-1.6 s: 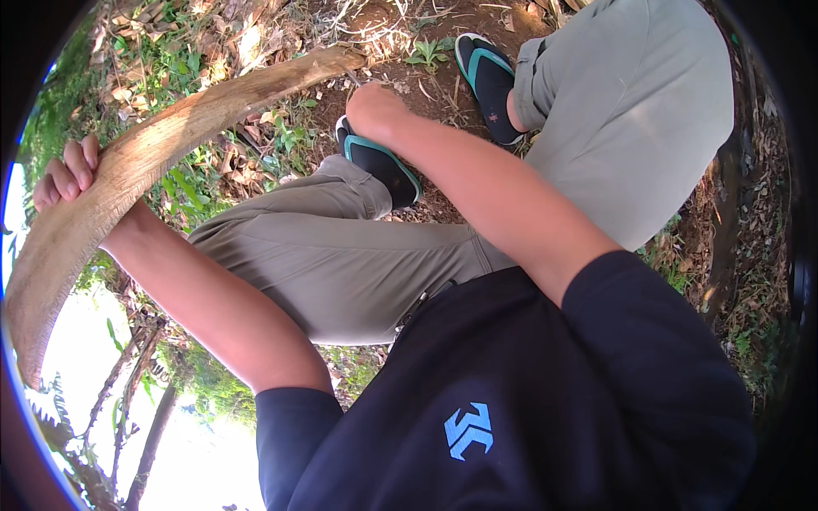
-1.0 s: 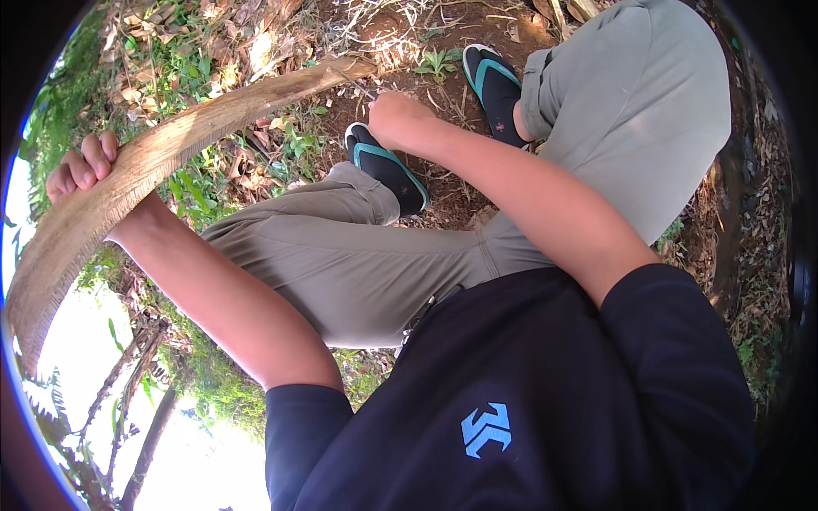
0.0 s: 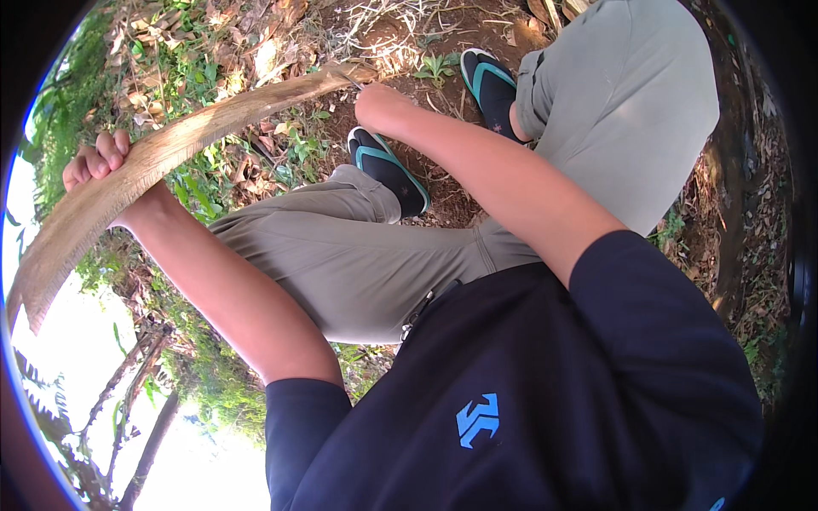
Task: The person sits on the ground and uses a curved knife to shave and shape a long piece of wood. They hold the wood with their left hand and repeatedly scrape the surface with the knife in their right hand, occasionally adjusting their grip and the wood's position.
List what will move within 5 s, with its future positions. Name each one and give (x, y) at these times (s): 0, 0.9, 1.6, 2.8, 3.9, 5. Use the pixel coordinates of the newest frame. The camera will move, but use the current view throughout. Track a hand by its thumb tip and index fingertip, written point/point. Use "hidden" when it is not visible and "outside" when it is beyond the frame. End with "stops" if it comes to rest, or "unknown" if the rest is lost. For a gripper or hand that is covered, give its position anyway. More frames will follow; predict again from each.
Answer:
long tapered wooden plank: (160, 153) (158, 151) (154, 145) (161, 138) (157, 139) (174, 133)
curved knife with wooden handle: (354, 83) (370, 86) (368, 83) (374, 83) (372, 77) hidden
left hand: (66, 172)/(88, 178) (74, 160)/(88, 173) (63, 171)/(90, 167) (78, 139)/(92, 150) stops
right hand: (373, 112)/(373, 106) (389, 120)/(395, 115) (385, 107)/(389, 103) (388, 104)/(390, 100) (390, 100)/(391, 98) (395, 117)/(396, 111)

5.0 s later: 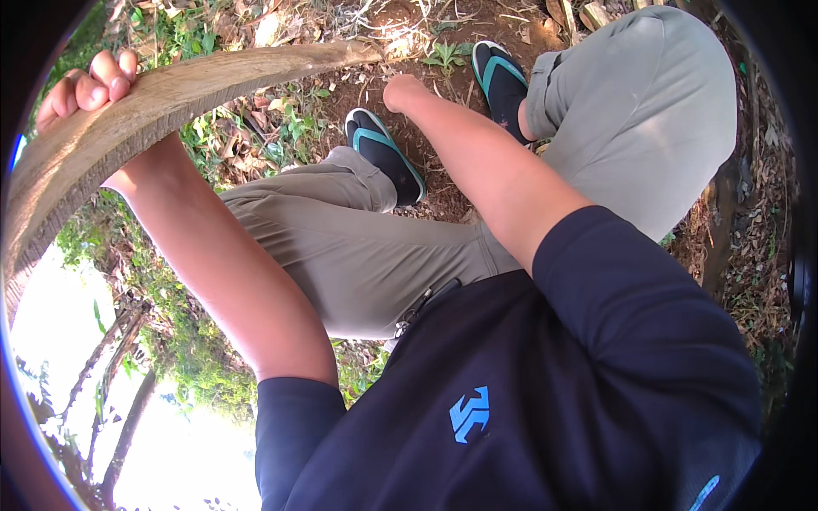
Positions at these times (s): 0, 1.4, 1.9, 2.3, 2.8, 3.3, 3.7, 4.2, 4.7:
long tapered wooden plank: (166, 97) (115, 138) (117, 134) (126, 126) (119, 133) (78, 134) hidden (106, 25) (130, 25)
curved knife with wooden handle: hidden (380, 73) (356, 72) (392, 63) outside outside outside outside outside
left hand: (58, 98)/(76, 116) (51, 138)/(71, 137) (52, 140)/(73, 133) (55, 148)/(75, 134) (52, 170)/(71, 147) unknown
right hand: (398, 100)/(399, 94) (414, 89)/(423, 88) (379, 73)/(383, 106) (397, 88)/(404, 100) outside outside outside outside outside

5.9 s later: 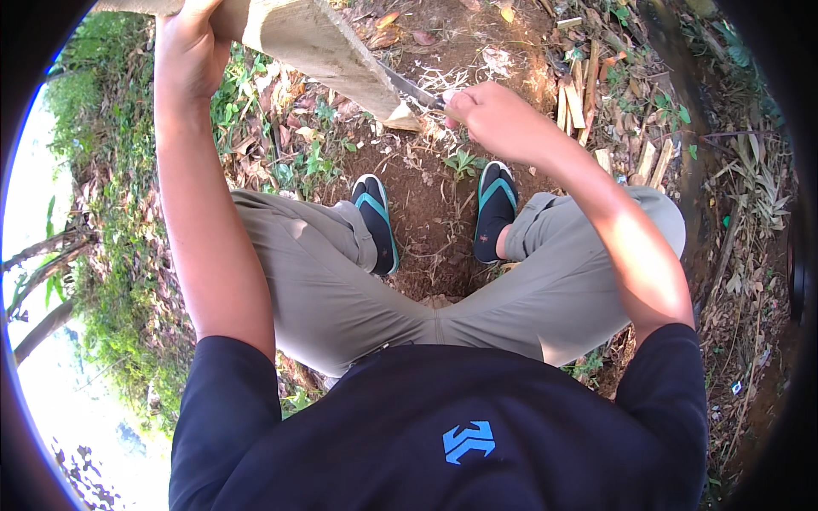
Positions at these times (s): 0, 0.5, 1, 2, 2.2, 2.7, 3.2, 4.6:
long tapered wooden plank: (284, 28) (278, 24) (271, 8) (252, 71) (245, 71) (239, 71) (241, 73) (240, 57)
curved knife with wooden handle: (419, 95) (418, 92) (436, 115) (432, 101) (434, 96) (404, 97) (449, 94) (421, 126)
left hand: outside outside outside (170, 13)/(228, 5) (160, 17)/(222, 4) (169, 6)/outside (163, 15)/outside outside
right hand: (453, 98)/(460, 124) (457, 101)/(468, 125) (460, 115)/(486, 137) (480, 110)/(492, 109) (479, 108)/(489, 103) (450, 131)/(451, 124) (489, 120)/(494, 123) (435, 151)/(444, 158)

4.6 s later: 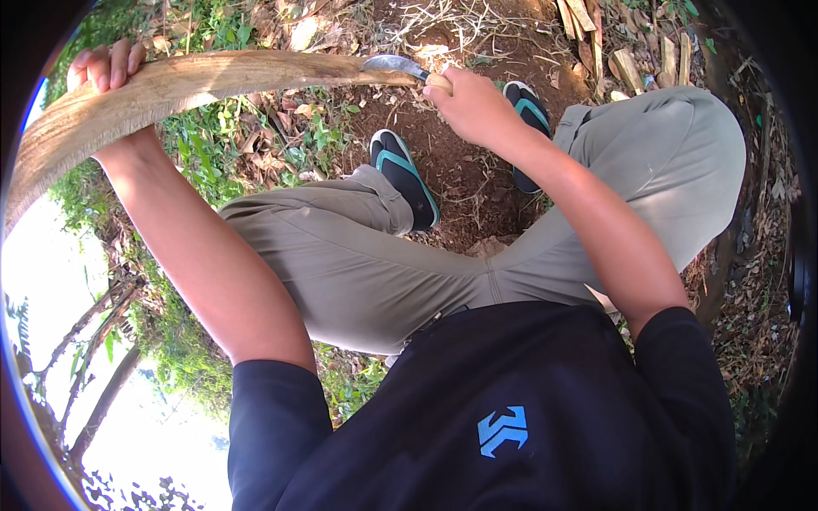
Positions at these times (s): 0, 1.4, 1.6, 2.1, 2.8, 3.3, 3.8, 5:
long tapered wooden plank: (166, 87) (167, 89) (170, 85) (170, 86) (180, 83) stops
curved knife with wooden handle: (409, 66) (416, 70) (408, 85) (410, 83) (415, 84) (419, 85) (426, 89) (419, 85)
right hand: (435, 88)/(448, 93) (427, 105)/(436, 111) (418, 123)/(423, 121) (423, 120)/(428, 126) (419, 119)/(430, 127) (421, 123)/(430, 129) (424, 130)/(431, 132) (417, 126)/(421, 128)

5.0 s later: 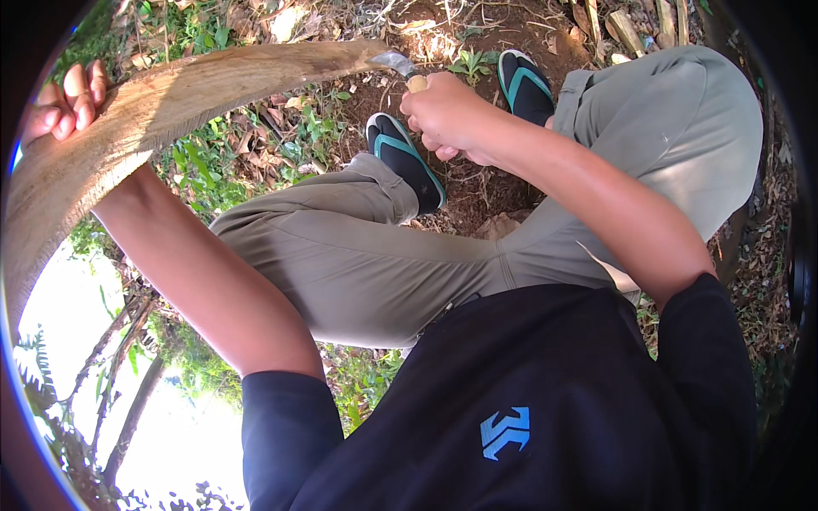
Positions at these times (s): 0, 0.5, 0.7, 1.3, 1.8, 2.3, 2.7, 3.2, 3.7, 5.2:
long tapered wooden plank: (143, 112) (146, 111) (148, 108) (149, 108) (150, 111) (121, 134) (88, 164) (77, 172) (73, 179) (85, 172)
curved knife with wooden handle: (403, 65) (400, 68) (405, 68) (402, 68) (398, 65) (400, 18) outside (353, 29) (336, 68) (336, 111)
right hand: (407, 110)/(411, 110) (409, 116)/(410, 117) (410, 113)/(413, 121) (417, 118)/(414, 127) (406, 111)/(417, 116) (411, 74)/(417, 73) (411, 76)/(411, 64) (400, 101)/(400, 98) (389, 117)/(393, 114) (387, 152)/(385, 133)

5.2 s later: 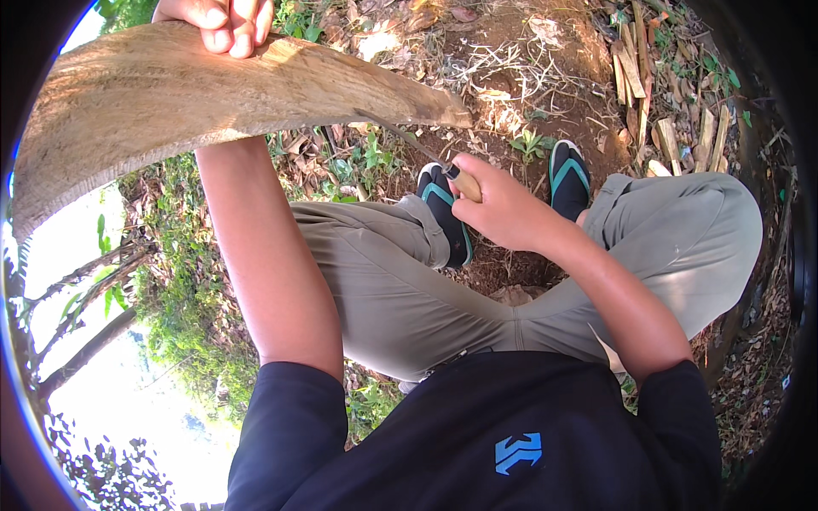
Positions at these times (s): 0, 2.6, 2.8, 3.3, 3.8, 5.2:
long tapered wooden plank: (224, 89) (278, 79) (254, 75) (257, 60) (271, 61) (294, 63)
curved knife with wooden handle: (428, 153) (476, 131) (484, 130) (482, 103) (473, 127) (468, 122)
left hand: (168, 24)/(210, 26) (168, 18)/(177, 40) (133, 51)/(162, 62) (90, 112)/(130, 39) (87, 125)/(132, 13) (96, 116)/(170, 57)
right hand: (461, 204)/(461, 187) (506, 155)/(509, 149) (507, 140)/(517, 138) (502, 130)/(516, 130) (489, 155)/(497, 153) (478, 160)/(475, 158)

